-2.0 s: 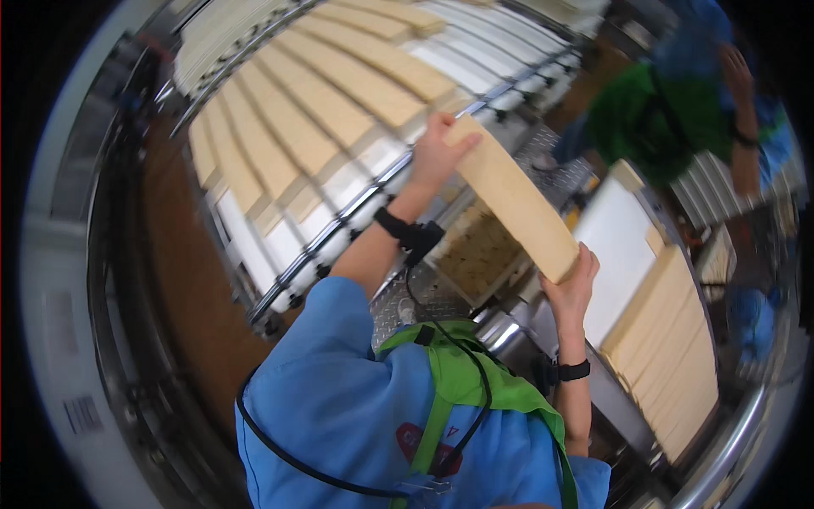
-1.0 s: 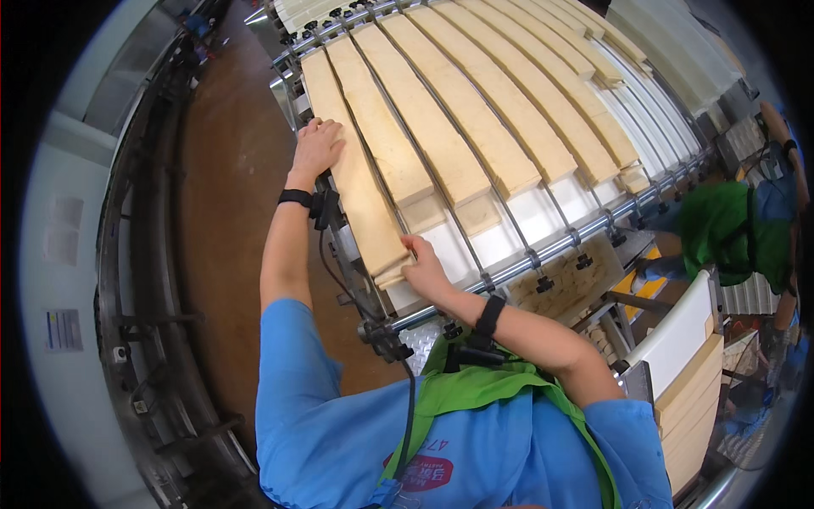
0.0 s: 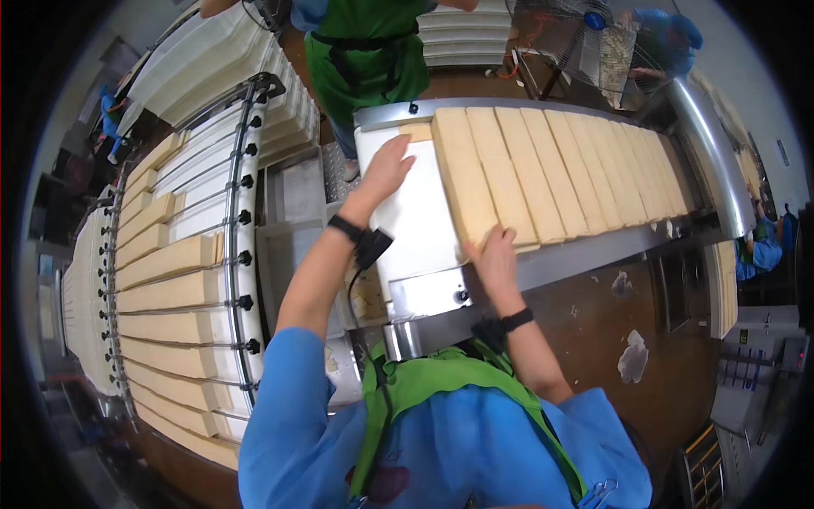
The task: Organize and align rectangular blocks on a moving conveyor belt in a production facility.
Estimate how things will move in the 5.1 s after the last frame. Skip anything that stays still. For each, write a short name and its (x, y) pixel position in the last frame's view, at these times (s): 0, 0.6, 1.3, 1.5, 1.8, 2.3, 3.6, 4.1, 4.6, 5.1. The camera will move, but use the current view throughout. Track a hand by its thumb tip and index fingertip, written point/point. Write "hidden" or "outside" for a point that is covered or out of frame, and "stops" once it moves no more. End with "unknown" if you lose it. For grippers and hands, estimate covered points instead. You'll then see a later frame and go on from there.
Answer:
long beige wafer stack: (466, 178) (436, 184) (240, 188) (228, 197) (185, 220) stops
long beige wafer stack: (500, 176) (500, 176) (500, 176) (500, 176) (500, 176) (467, 176) (247, 166) (208, 178) (186, 189) (186, 189)
small wafer offcut: hidden hidden hidden (274, 165) (246, 195) hidden hidden hidden hidden hidden
left hand: (410, 159)/(406, 138) (410, 142)/(400, 129) (188, 194)/(191, 198) (198, 211)/(195, 212) (221, 193)/(204, 179) (362, 156)/(356, 135) (195, 166)/(198, 169) (188, 188)/(186, 196) (185, 206)/(179, 204) (279, 207)/(281, 183)
right hand: (468, 244)/(497, 233) (457, 256)/(483, 232) (295, 159)/(301, 135) (266, 154)/(265, 142) (244, 184)/(247, 170) (461, 235)/(492, 220) (301, 160)/(312, 124) (261, 143)/(264, 123) (258, 163)/(262, 140) (421, 254)/(427, 244)

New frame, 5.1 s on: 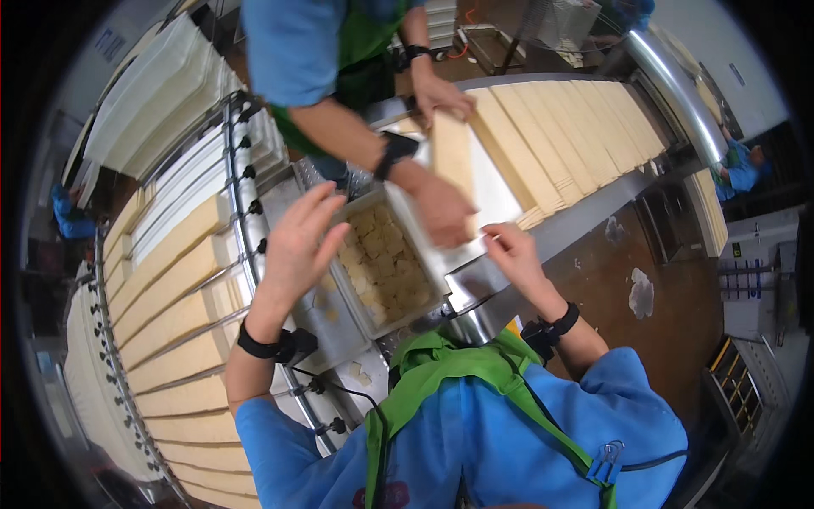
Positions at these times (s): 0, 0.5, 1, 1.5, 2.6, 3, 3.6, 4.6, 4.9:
long beige wafer stack: (513, 153) (508, 146) (489, 160) (417, 204) (316, 499) (324, 495) (310, 496) (297, 489) (303, 487)
small wafer offcut: hidden hidden hidden hidden (379, 472) (377, 469) (384, 438) hidden hidden
left hand: (339, 225)/(336, 196) (480, 114)/(472, 101) (443, 124)/(429, 113) (346, 209)/(331, 222) (266, 489)/(262, 492) (283, 490)/(274, 493) (369, 469)/(329, 492) (352, 477)/(320, 492) (353, 474)/(322, 487)
right hand: (485, 241)/(485, 230) (519, 205)/(541, 195) (514, 214)/(529, 194) (481, 211)/(475, 167) (371, 469)/(352, 462) (370, 465)/(348, 458) (380, 429)/(351, 433) (439, 328)/(428, 325) (439, 324)/(428, 321)

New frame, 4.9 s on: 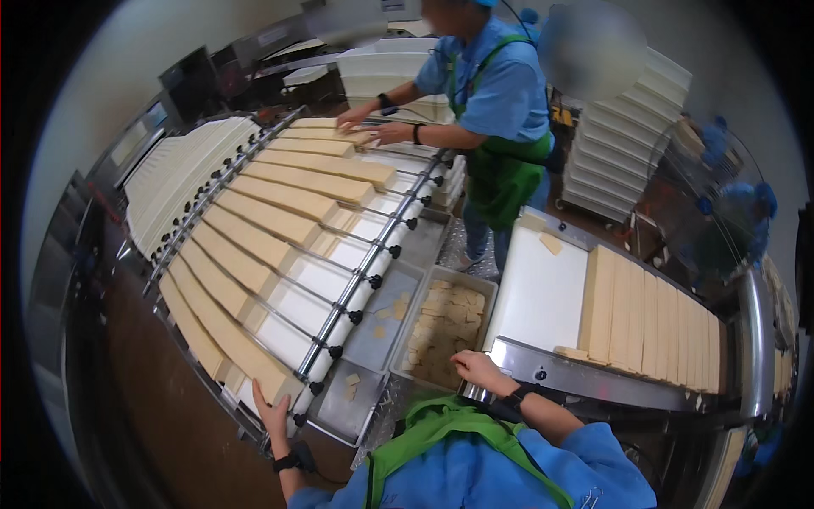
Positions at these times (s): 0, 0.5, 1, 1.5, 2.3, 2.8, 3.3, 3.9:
long beige wafer stack: (252, 358) (250, 358) (249, 358) (247, 353) (247, 354) (245, 355) (245, 340) (242, 341)
left hand: (286, 399)/(255, 380) (287, 397)/(257, 381) (286, 395)/(256, 380) (285, 393)/(257, 381) (282, 392)/(257, 381) (280, 393)/(255, 383) (276, 386)/(269, 364) (278, 377)/(260, 358)

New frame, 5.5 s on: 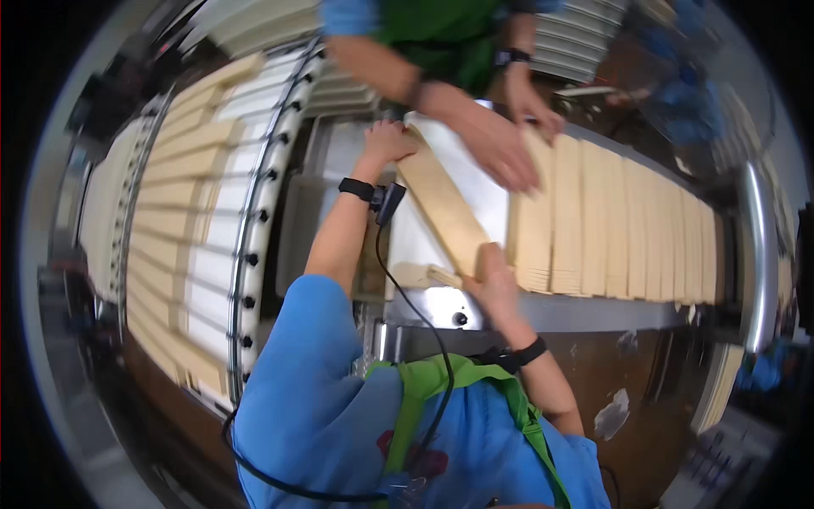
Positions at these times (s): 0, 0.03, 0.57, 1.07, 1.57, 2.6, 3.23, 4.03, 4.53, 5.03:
long beige wafer stack: (444, 204) (433, 205) (205, 325) (192, 356) (168, 356) (177, 333) (175, 328) stops
long beige wafer stack: hidden hidden hidden hidden hidden (557, 213) (557, 213) (546, 205) (539, 210) (471, 213)
small wafer offcut: hidden hidden hidden (253, 359) (242, 335) hidden hidden hidden hidden hidden
left hand: (416, 148)/(407, 134) (405, 153)/(394, 140) (179, 283)/(183, 275) (188, 313)/(186, 313) (236, 351)/(228, 344) (224, 337)/(218, 337) (226, 343)/(223, 330) (444, 225)/(462, 199) (537, 147)/(538, 131) (432, 170)/(417, 151)
right hand: (468, 276)/(487, 253) (467, 274)/(488, 250) (304, 317)/(297, 279) (245, 347)/(239, 327) (245, 329)/(235, 304) (429, 299)/(426, 288) (568, 297)/(575, 286) (525, 265)/(550, 272) (517, 273)/(543, 277) (506, 274)/(530, 247)

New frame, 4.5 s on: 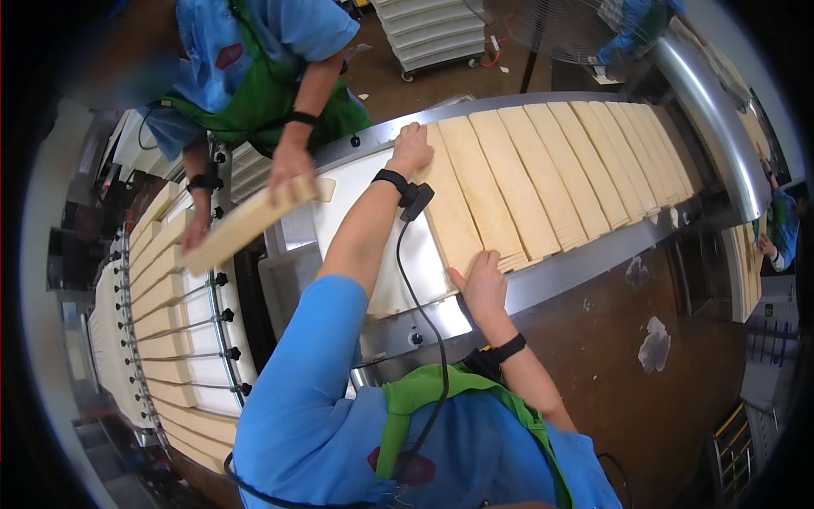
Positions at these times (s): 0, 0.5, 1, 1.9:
long beige wafer stack: (448, 204) (381, 239) (231, 381) (194, 403)
left hand: (431, 145)/(427, 128) (343, 214)/(327, 203) (192, 368)/(197, 366) (231, 369)/(219, 353)
right hand: (454, 271)/(482, 264) (445, 277)/(457, 241) (284, 363)/(275, 335) (273, 350)/(276, 321)

